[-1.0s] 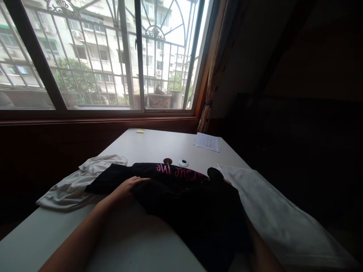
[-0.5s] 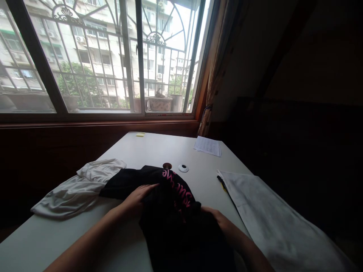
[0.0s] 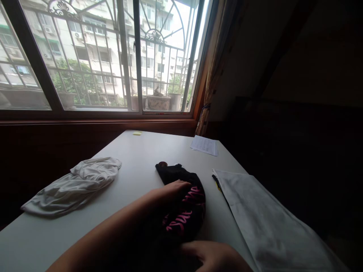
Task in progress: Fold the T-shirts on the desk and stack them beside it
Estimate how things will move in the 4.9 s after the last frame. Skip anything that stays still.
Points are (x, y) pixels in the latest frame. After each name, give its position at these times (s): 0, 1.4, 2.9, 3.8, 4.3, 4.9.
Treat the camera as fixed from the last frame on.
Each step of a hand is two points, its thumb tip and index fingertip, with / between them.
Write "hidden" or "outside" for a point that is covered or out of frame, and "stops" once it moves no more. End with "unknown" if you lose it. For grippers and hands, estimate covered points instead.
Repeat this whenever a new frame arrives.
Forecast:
black T-shirt with pink lettering: (173, 221) (148, 240) (152, 242) (151, 241) (153, 239) (154, 239)
left hand: (179, 191)/(193, 185) (112, 189)/(120, 182) (120, 191)/(122, 187) (120, 193)/(121, 193) (120, 192)/(121, 192) (121, 193)/(124, 191)
right hand: outside (182, 261)/(175, 258) (202, 199)/(201, 198) (195, 209)/(196, 209) (197, 209)/(197, 208) (197, 211)/(196, 212)

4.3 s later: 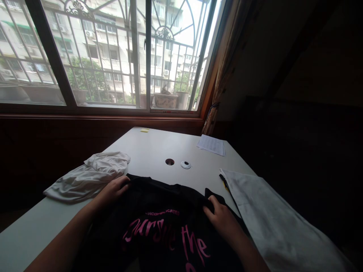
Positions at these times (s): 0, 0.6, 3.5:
black T-shirt with pink lettering: (162, 230) (163, 230) (192, 210)
left hand: (130, 185)/(131, 185) (132, 185)/(134, 184) (126, 129)/(126, 128)

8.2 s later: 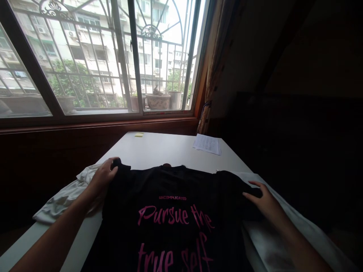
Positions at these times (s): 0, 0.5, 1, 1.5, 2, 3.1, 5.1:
black T-shirt with pink lettering: (173, 227) (171, 223) (172, 221) (169, 217) (169, 217) (170, 221) hidden
left hand: (117, 167)/(118, 159) (98, 176)/(100, 169) (145, 176)/(147, 171) (145, 164)/(148, 165) (160, 177)/(161, 168) unknown
right hand: (245, 191)/(249, 182) (257, 201)/(258, 191) (259, 198)/(256, 191) (181, 179)/(181, 171) (182, 176)/(182, 167) (192, 178)/(192, 169) unknown

